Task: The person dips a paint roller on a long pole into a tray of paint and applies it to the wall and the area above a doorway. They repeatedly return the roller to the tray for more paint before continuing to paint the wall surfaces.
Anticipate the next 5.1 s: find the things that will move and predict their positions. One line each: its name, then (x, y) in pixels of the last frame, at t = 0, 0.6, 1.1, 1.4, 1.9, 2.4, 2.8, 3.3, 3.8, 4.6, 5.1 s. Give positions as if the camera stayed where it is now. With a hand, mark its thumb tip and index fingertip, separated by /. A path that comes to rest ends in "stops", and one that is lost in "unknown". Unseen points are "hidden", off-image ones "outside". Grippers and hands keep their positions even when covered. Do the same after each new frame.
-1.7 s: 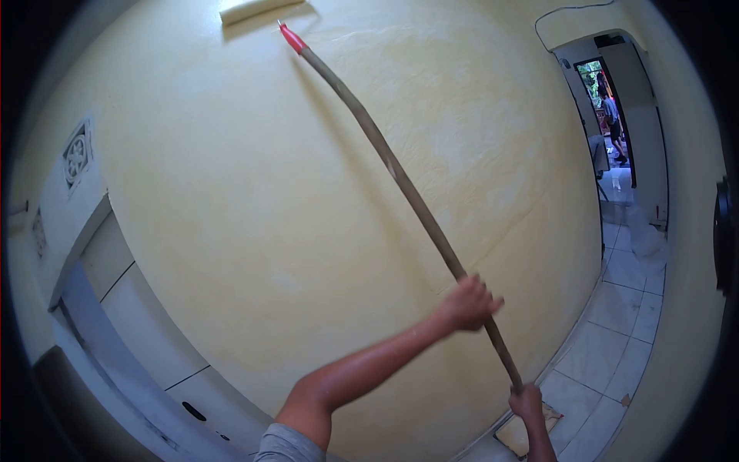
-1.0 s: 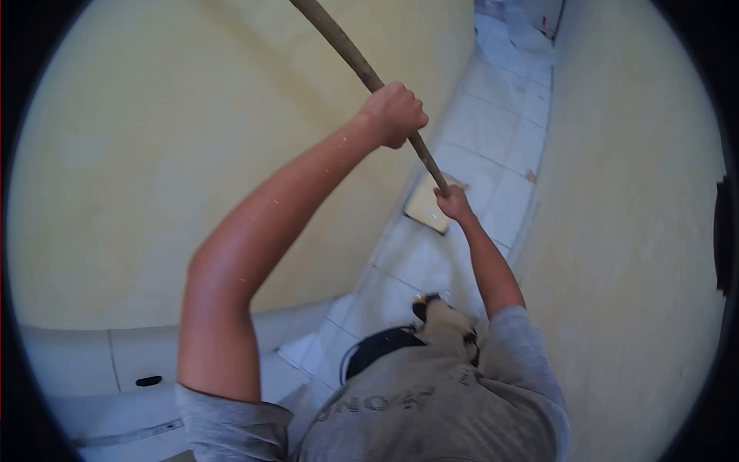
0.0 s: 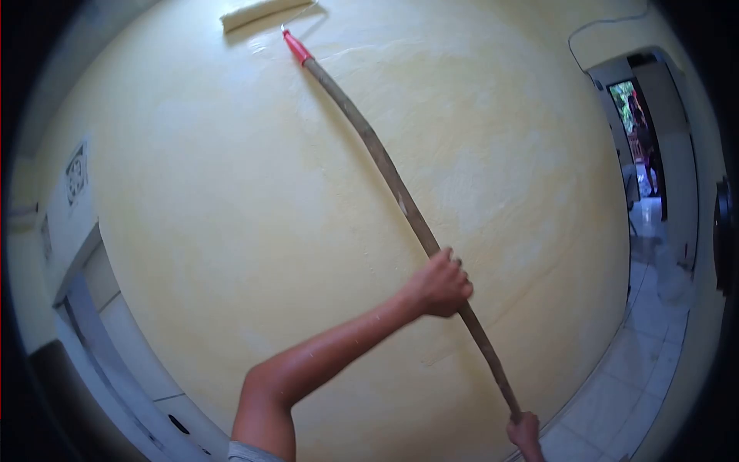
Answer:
paint roller on long wooden pole: (405, 202) (407, 227) (409, 223) (444, 300) (386, 131) (465, 305) (453, 246) (391, 156) (451, 309) (422, 258) (429, 284)
left hand: (458, 297)/(447, 294) (468, 324)/(465, 319) (465, 311)/(464, 308) (505, 391)/(500, 386) (424, 220)/(430, 219) (517, 395)/(514, 391) (507, 339)/(508, 334) (443, 258)/(448, 255) (512, 399)/(511, 395) (481, 352)/(481, 349) (488, 373)/(488, 371)
right hand: (511, 422)/(513, 424) (516, 445)/(519, 448) (517, 431)/(518, 433) outside (509, 387)/(516, 398) outside (547, 443)/(551, 449) (523, 407)/(527, 415) outside (529, 454)/(531, 457) outside

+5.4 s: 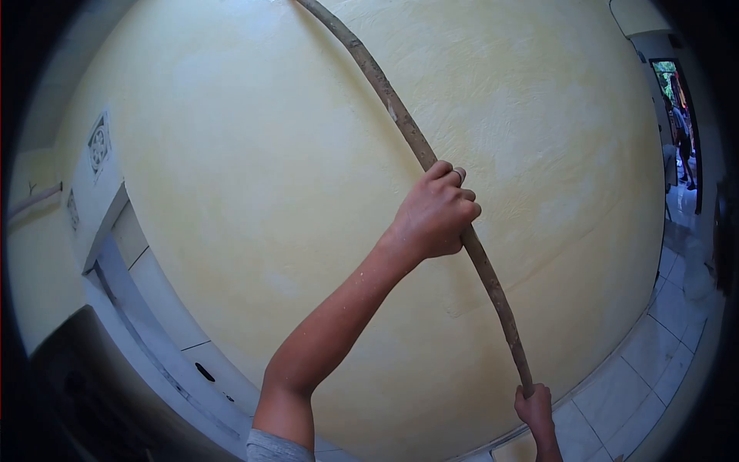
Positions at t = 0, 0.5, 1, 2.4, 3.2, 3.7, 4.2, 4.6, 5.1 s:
paint roller on long wooden pole: (402, 118) (472, 266) (473, 276) (472, 284) (435, 149) (462, 236) (440, 80) (471, 247) (463, 136)
left hand: (452, 227)/(457, 229) (514, 367)/(514, 362) (516, 369)/(518, 364) (523, 385)/(527, 381) (486, 254)/(491, 252) (523, 343)/(524, 340) (481, 180)/(490, 179) (531, 349)/(530, 347) (516, 253)/(524, 250)
right hand: (522, 392)/(524, 401) (530, 457)/outside (533, 451)/(533, 459) outside (522, 406)/(525, 411) (527, 455)/(529, 459) (531, 372)/(535, 379) (525, 456)/(527, 458) (532, 419)/(534, 424)

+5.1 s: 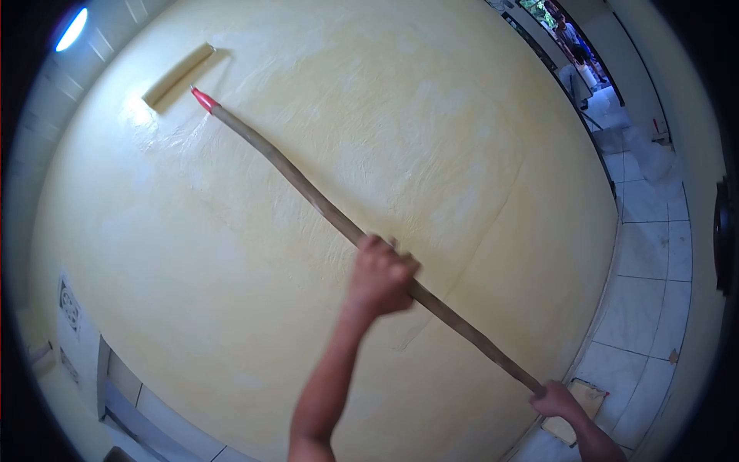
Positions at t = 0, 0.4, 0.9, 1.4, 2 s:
paint roller on long wooden pole: (321, 204) (322, 193) (420, 279) (289, 129) (316, 167)
left hand: (400, 284)/(404, 280) (390, 275)/(393, 268) (495, 354)/(492, 351) (347, 202)/(352, 198) (382, 250)/(386, 243)
right hand: (532, 399)/(539, 401) (520, 386)/(527, 388) (571, 435)/(579, 437) (515, 354)/(528, 358) (521, 390)/(532, 390)

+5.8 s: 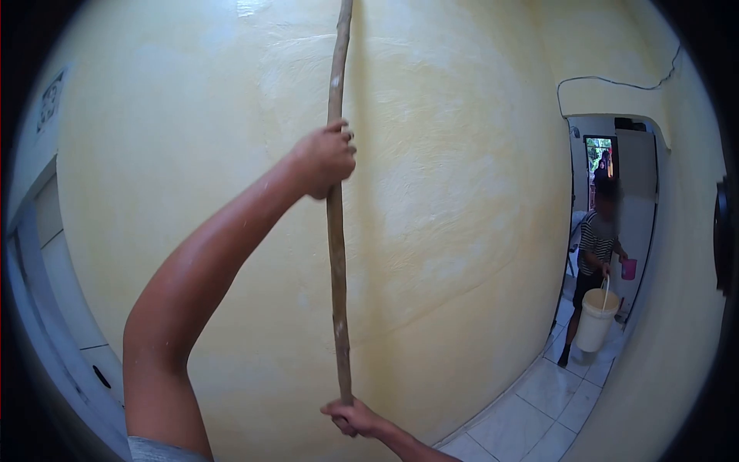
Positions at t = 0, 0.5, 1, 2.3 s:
paint roller on long wooden pole: (336, 98) (316, 153) (299, 214) (95, 260)

